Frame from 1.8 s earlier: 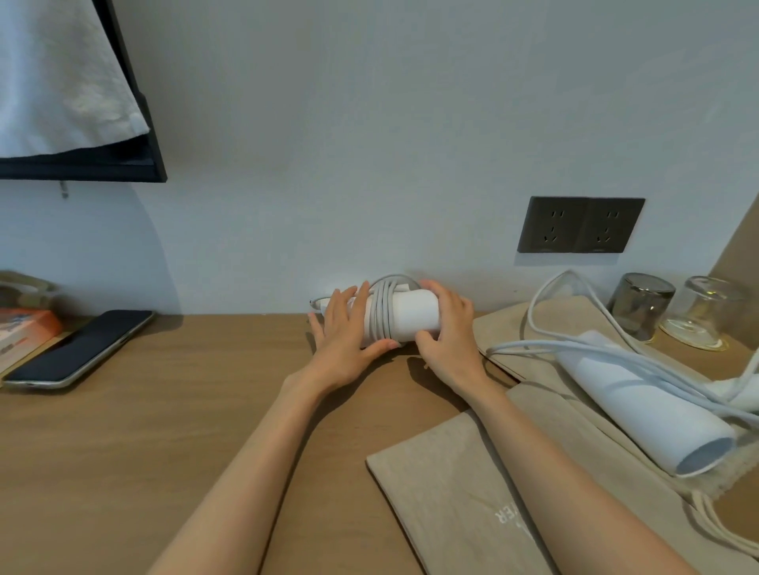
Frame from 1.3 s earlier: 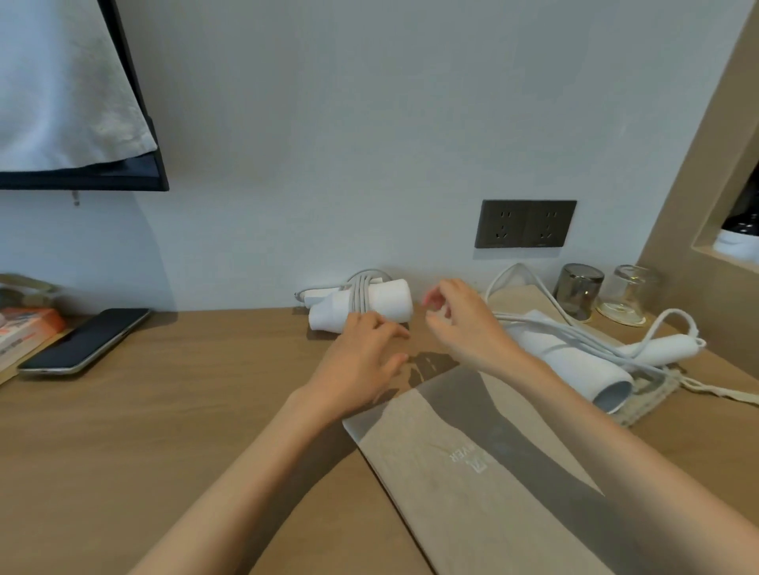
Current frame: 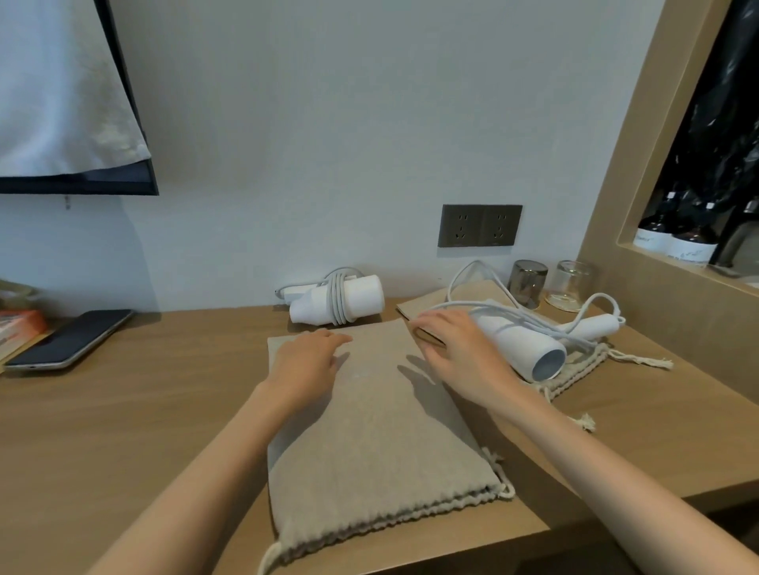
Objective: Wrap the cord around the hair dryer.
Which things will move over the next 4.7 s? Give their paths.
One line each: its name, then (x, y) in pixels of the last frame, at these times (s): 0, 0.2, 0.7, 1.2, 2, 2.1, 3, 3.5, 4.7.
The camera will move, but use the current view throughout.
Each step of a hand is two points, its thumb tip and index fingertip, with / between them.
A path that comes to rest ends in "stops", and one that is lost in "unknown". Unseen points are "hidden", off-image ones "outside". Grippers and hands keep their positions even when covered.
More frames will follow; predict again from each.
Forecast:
white folding hair dryer with yellow warning label: (528, 346) (528, 346) (528, 346) (520, 341) (496, 318) (489, 295) (383, 278) (328, 253) (353, 242)
left hand: (341, 347)/(352, 328) (405, 323)/(411, 289) (468, 320)/(496, 303) (444, 311)/(460, 294) (442, 281)/(447, 267) (457, 269)/(465, 262) (408, 264)/(383, 251) (342, 229)/(331, 227) (360, 201)/(328, 200)
right hand: (421, 339)/(408, 318) (498, 321)/(507, 289) (535, 314)/(520, 315) (578, 330)/(568, 321) (536, 319)/(532, 298) (527, 308)/(530, 292) (496, 262)/(470, 248) (508, 261)/(484, 223) (392, 253)/(387, 251)

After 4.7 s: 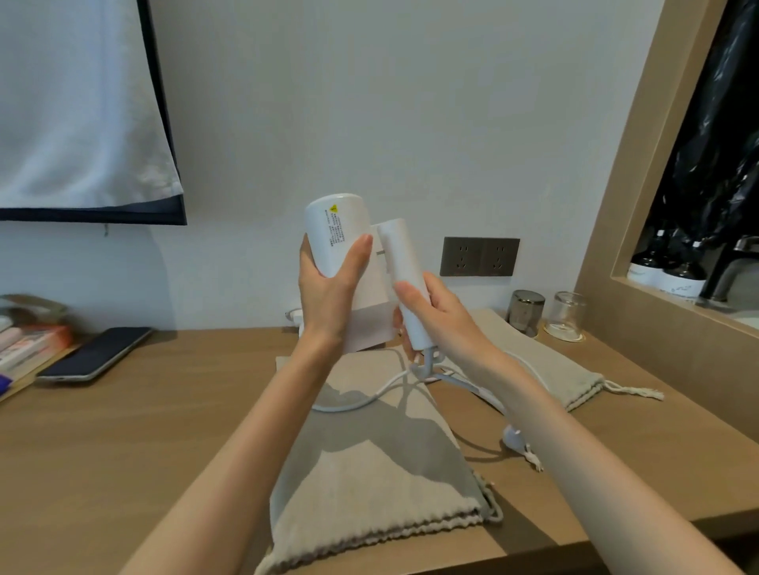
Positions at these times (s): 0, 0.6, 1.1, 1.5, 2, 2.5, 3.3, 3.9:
white folding hair dryer with yellow warning label: (362, 273) (284, 315) (328, 376) (325, 370) (307, 367) (329, 376) stops
left hand: (369, 238)/(340, 234) (268, 284)/(244, 289) (331, 341)/(304, 332) (385, 359)/(377, 318) (374, 305)/(389, 319) (485, 339)/(474, 283) (362, 293)/(380, 298) (510, 327)/(519, 274)
right hand: (395, 284)/(391, 281) (425, 347)/(470, 355) (439, 355)/(441, 349) (427, 352)/(431, 351) (561, 303)/(568, 328) (556, 310)/(546, 318) (590, 276)/(580, 290) (524, 309)/(519, 332)

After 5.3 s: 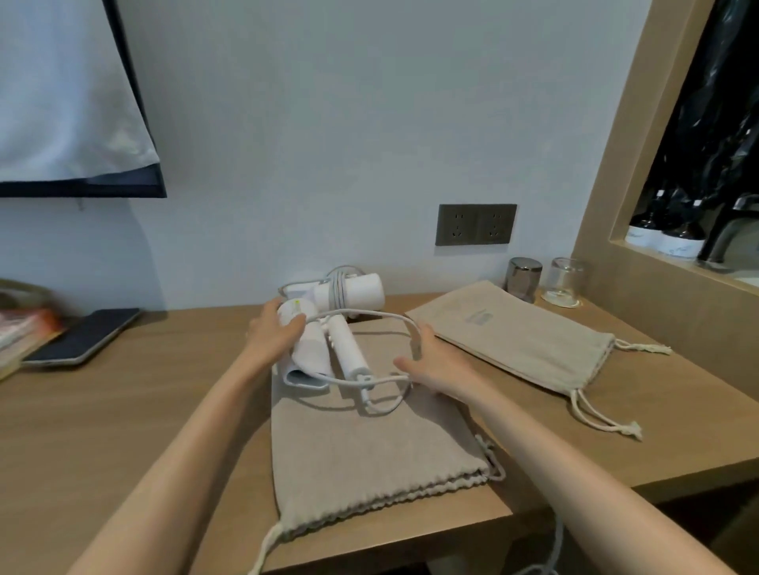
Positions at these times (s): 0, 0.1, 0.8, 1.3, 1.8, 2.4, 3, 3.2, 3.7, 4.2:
white folding hair dryer with yellow warning label: (317, 346) (317, 347) (319, 347) (284, 309) (328, 308) (315, 299) (322, 305) (332, 310) (374, 335) (353, 330)
left hand: (309, 316)/(290, 304) (312, 311)/(292, 308) (338, 335)/(302, 321) (295, 303)/(262, 277) (346, 314)/(285, 230) (343, 301)/(261, 236) (344, 301)/(274, 256) (351, 304)/(292, 262) (356, 318)/(351, 312) (329, 310)/(325, 319)
right hand: (396, 355)/(413, 323) (398, 350)/(412, 329) (395, 316)/(390, 325) (420, 308)/(405, 308) (401, 271)/(387, 283) (361, 269)/(350, 263) (354, 319)/(353, 275) (356, 314)/(358, 274) (392, 304)/(363, 277) (359, 347)/(353, 348)

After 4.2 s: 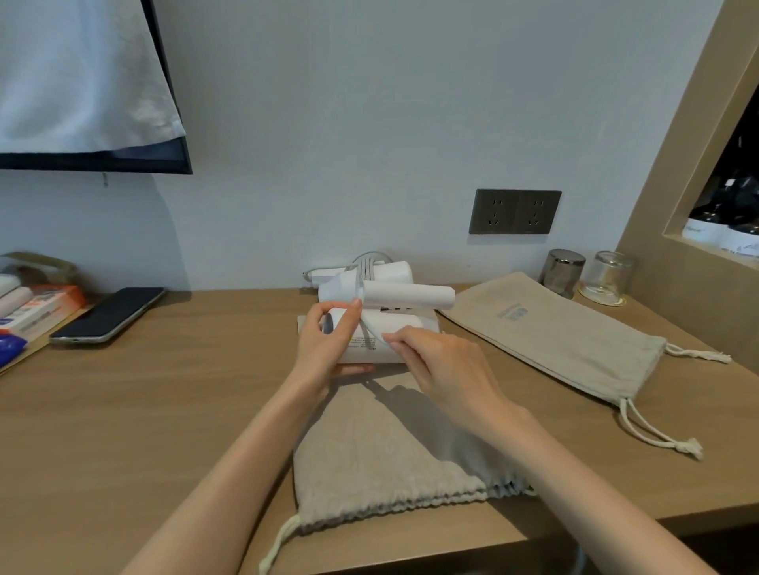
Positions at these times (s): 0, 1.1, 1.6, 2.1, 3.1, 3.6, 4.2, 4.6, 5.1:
white folding hair dryer with yellow warning label: (385, 322) (390, 270) (447, 360) (426, 338) (377, 275) (392, 279) (414, 282) (419, 313) (437, 350)
left hand: (360, 299)/(355, 309) (358, 287)/(349, 264) (408, 360)/(407, 287) (409, 348)/(395, 282) (356, 292)/(332, 272) (369, 298)/(355, 285) (386, 318)/(376, 274) (382, 347)/(385, 294) (409, 352)/(403, 301)
right hand: (392, 342)/(385, 342) (442, 347)/(437, 332) (465, 309)/(469, 311) (430, 272)/(422, 298) (376, 324)/(363, 348) (391, 331)/(397, 313) (457, 330)/(460, 349) (491, 292)/(502, 301) (431, 281)/(437, 300)

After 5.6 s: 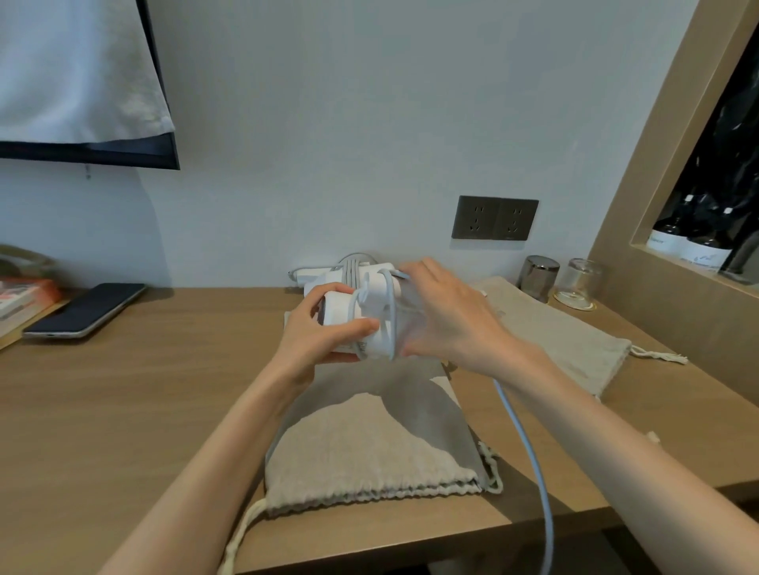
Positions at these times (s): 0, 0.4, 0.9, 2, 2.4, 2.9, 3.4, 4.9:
white folding hair dryer with yellow warning label: (382, 314) (382, 311) (364, 297) (394, 303) (410, 349) (384, 325) (356, 291) (403, 354)
left hand: (379, 327)/(358, 295) (374, 322)/(355, 297) (353, 303)/(325, 282) (344, 321)/(357, 279) (386, 354)/(382, 308) (371, 327)/(354, 298) (336, 296)/(314, 283) (367, 348)/(373, 306)
right hand: (393, 344)/(391, 268) (380, 365)/(393, 279) (376, 292)/(365, 264) (451, 277)/(467, 293) (419, 280)/(419, 304) (415, 286)/(428, 316) (384, 330)/(366, 298) (415, 299)/(424, 316)

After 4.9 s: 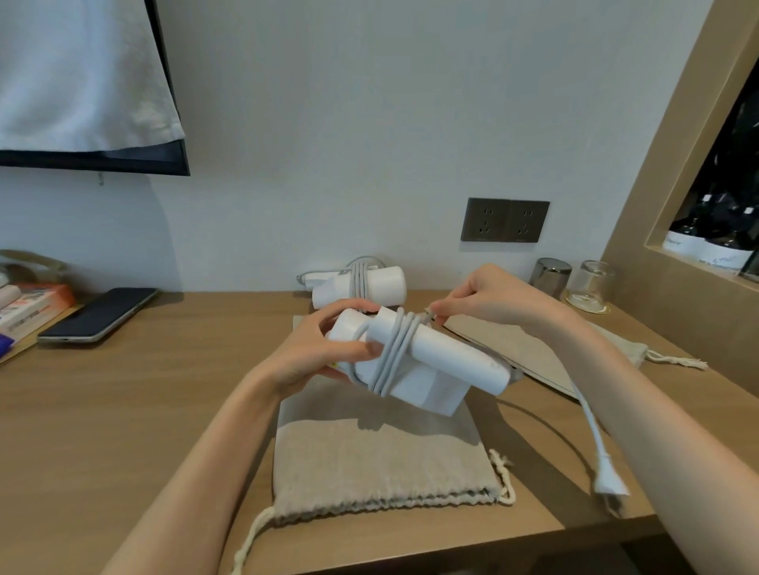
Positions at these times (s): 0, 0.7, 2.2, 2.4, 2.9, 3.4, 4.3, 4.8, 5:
white folding hair dryer with yellow warning label: (412, 359) (380, 341) (368, 321) (365, 321) (368, 320) (361, 319) (386, 300) (369, 305) (372, 305)
left hand: (376, 353)/(382, 311) (363, 335)/(350, 317) (357, 318)/(360, 303) (365, 343)/(369, 300) (406, 354)/(371, 306) (416, 371)/(377, 360) (374, 288)/(365, 314) (324, 263)/(338, 279) (328, 264)/(341, 283)
right hand: (424, 303)/(433, 321) (396, 282)/(419, 303) (403, 359)/(385, 330) (406, 339)/(383, 324) (431, 345)/(434, 317) (428, 327)/(416, 322) (421, 230)/(413, 246) (392, 265)/(379, 243) (398, 264)/(388, 245)

